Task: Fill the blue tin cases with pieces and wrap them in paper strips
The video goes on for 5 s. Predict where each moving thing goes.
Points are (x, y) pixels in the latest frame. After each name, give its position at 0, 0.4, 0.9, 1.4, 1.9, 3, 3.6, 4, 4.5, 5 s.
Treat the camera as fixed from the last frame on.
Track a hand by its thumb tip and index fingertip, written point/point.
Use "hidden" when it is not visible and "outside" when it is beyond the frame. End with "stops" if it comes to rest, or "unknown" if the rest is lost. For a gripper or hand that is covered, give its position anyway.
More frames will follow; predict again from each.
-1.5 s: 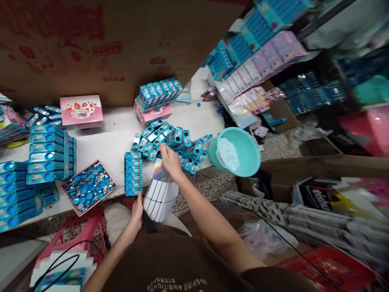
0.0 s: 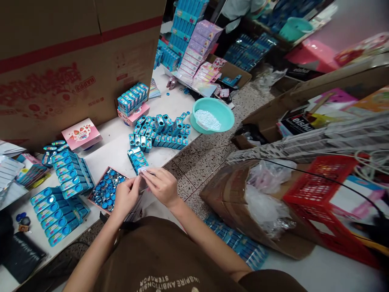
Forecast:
holographic sticker sheet: (139, 201) (139, 200) (122, 186) (102, 175) (109, 174) (109, 174) (109, 174) (110, 181) (106, 188) (105, 188)
narrow sticker strip: hidden hidden (151, 193) (159, 178) (149, 179) (146, 180) (149, 179) (149, 176) stops
left hand: (140, 179)/(139, 191) (143, 178)/(141, 190) (102, 163)/(105, 167) (117, 153)/(115, 151) (146, 180)/(143, 180) (142, 181)/(141, 181) (144, 180)/(142, 186) (116, 183)/(112, 178) (103, 170)/(101, 173) (104, 168)/(102, 171)
right hand: (146, 177)/(141, 173) (148, 178)/(142, 176) (157, 192)/(154, 194) (166, 177)/(164, 178) (155, 176)/(154, 177) (152, 177)/(151, 177) unknown

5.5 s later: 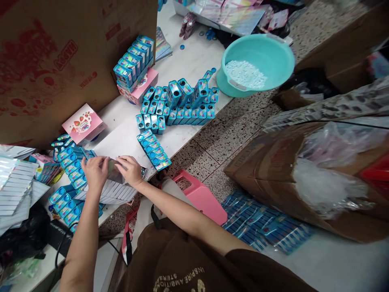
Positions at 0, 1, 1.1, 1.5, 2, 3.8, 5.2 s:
holographic sticker sheet: (113, 185) (107, 177) (105, 178) (99, 177) (99, 177) (99, 177) (109, 181)
narrow sticker strip: hidden (127, 176) (140, 172) (155, 165) (155, 166) (157, 163) (158, 160)
left hand: (108, 159)/(107, 161) (97, 147)/(98, 148) (96, 145)/(94, 142) (144, 164)/(140, 159) (148, 166)/(148, 165) (150, 170)/(149, 172) (99, 152)/(98, 159)
right hand: (117, 165)/(114, 159) (132, 178)/(129, 179) (144, 173)/(142, 175) (160, 165)/(160, 167) (161, 167)/(161, 168) (161, 159)/(165, 159) (103, 156)/(100, 152)

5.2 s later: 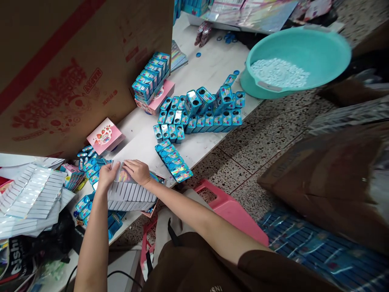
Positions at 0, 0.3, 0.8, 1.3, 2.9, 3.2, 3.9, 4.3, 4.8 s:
holographic sticker sheet: (129, 191) (129, 190) (128, 189) (121, 189) (123, 188) (123, 188) (129, 190) (125, 188) (123, 184)
narrow sticker strip: hidden hidden hidden (167, 167) (172, 167) (175, 169) (174, 166) stops
left hand: (120, 163)/(119, 169) (120, 162)/(120, 168) (121, 163)/(119, 170) (136, 160)/(130, 153) (169, 168)/(169, 171) (170, 165)/(172, 170) (118, 165)/(111, 164) (120, 165)/(117, 163) (118, 162)/(117, 164)
right hand: (124, 166)/(121, 163) (124, 167)/(122, 164) (126, 166)/(125, 167) (174, 166)/(173, 167) (179, 163)/(182, 163) (179, 164)/(188, 161) (141, 167)/(138, 158) (126, 169)/(123, 162) (126, 168)/(121, 164)

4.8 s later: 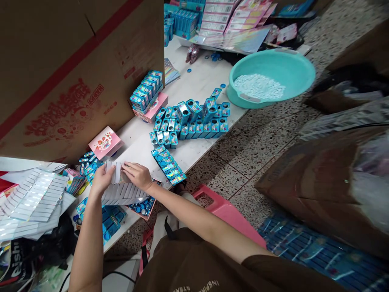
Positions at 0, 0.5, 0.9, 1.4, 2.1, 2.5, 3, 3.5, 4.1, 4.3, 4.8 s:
holographic sticker sheet: (122, 186) (123, 186) (121, 190) (119, 187) (119, 187) (119, 187) (119, 187) (129, 190) (112, 187) (113, 189) (119, 196)
narrow sticker strip: hidden hidden (159, 171) (165, 168) (165, 165) (164, 165) (167, 168) (166, 166) stops
left hand: (118, 165)/(116, 167) (117, 166)/(117, 167) (124, 162)/(115, 151) (161, 169)/(161, 169) (161, 166)/(160, 166) (161, 165)/(161, 167) (162, 165)/(161, 169) (124, 171)/(116, 164) (107, 172)/(103, 164) (106, 176)/(107, 172) (109, 179)/(110, 179)
right hand: (124, 171)/(120, 167) (129, 172)/(128, 174) (166, 169)/(166, 171) (170, 166)/(171, 167) (170, 161)/(171, 163) (171, 162)/(171, 163) (171, 162)/(176, 160) (155, 163)/(155, 160) (116, 175)/(115, 171) (115, 175)/(112, 170) (122, 179)/(117, 175)

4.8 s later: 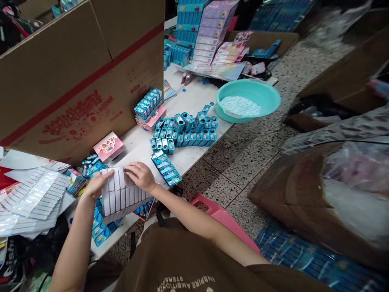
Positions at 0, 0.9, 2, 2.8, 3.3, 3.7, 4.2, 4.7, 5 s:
holographic sticker sheet: (122, 191) (128, 192) (122, 189) (122, 189) (122, 189) (122, 189) (123, 190) (129, 187) (130, 192)
left hand: (116, 171)/(116, 173) (122, 169)/(122, 171) (158, 164)/(159, 166) (157, 162)/(156, 164) (157, 163)/(156, 165) unknown
right hand: (127, 173)/(123, 169) (133, 167)/(128, 167) (167, 161)/(167, 163) (166, 160)/(166, 161) (166, 160)/(167, 162) (166, 160)/(169, 158) (173, 159)/(173, 159) (142, 177)/(137, 164) (136, 179)/(136, 180)

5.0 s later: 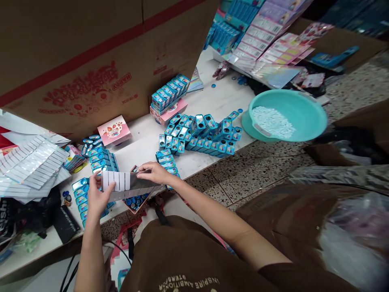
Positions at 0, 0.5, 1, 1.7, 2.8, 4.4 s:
holographic sticker sheet: (126, 183) (130, 197) (132, 207) (135, 200) (126, 183) (126, 183)
left hand: (115, 182)/(102, 171) (130, 185)/(132, 184) (133, 186)/(134, 187) (129, 178)/(131, 179) (159, 154)/(157, 156) (162, 152)/(160, 158)
right hand: (136, 176)/(136, 176) (136, 185)/(131, 180) (139, 188)/(133, 185) (141, 186)/(138, 186) (167, 152)/(167, 154) (166, 151)/(169, 151)

